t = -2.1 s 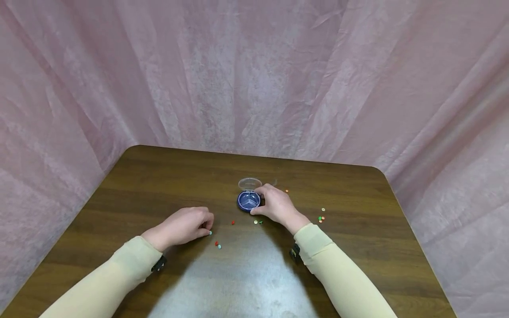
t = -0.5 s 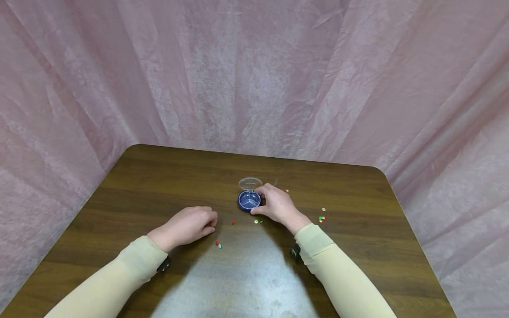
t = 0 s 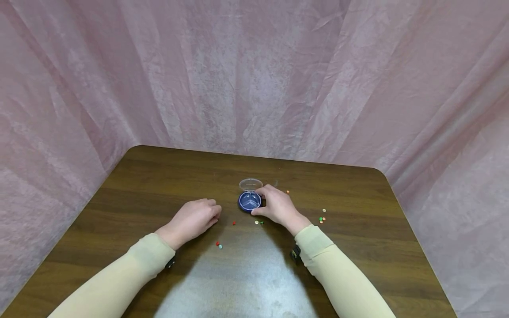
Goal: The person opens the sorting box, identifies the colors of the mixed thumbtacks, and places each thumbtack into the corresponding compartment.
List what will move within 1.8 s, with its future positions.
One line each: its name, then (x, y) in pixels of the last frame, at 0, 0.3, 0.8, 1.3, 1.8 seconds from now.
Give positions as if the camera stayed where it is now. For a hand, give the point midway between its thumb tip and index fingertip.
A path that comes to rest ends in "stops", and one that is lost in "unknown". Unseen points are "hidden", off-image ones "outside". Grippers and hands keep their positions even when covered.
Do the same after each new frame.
left hand: (213, 219) (212, 224) (214, 219) (212, 218) (228, 209)

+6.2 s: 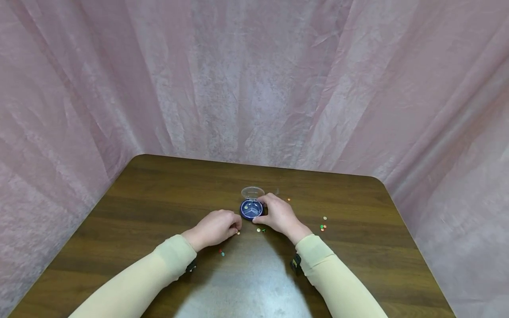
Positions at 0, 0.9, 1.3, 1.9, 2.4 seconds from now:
red thumbtack: (239, 232) (240, 213) (240, 204) (236, 199) (243, 205)
left hand: (236, 230) (238, 229) (238, 204) (233, 200) (239, 204)

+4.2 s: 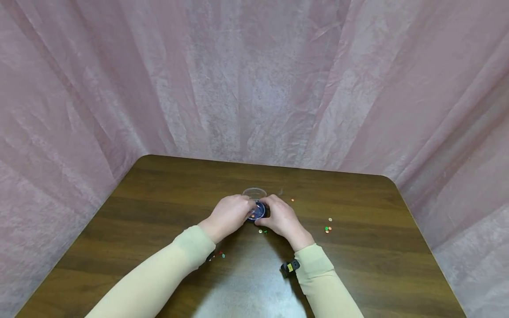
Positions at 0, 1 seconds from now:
left hand: (250, 212) (216, 254)

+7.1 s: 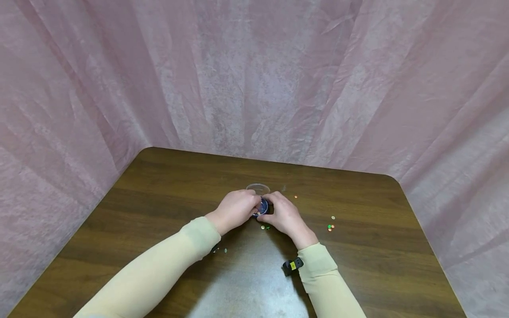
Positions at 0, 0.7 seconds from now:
left hand: (254, 209) (227, 248)

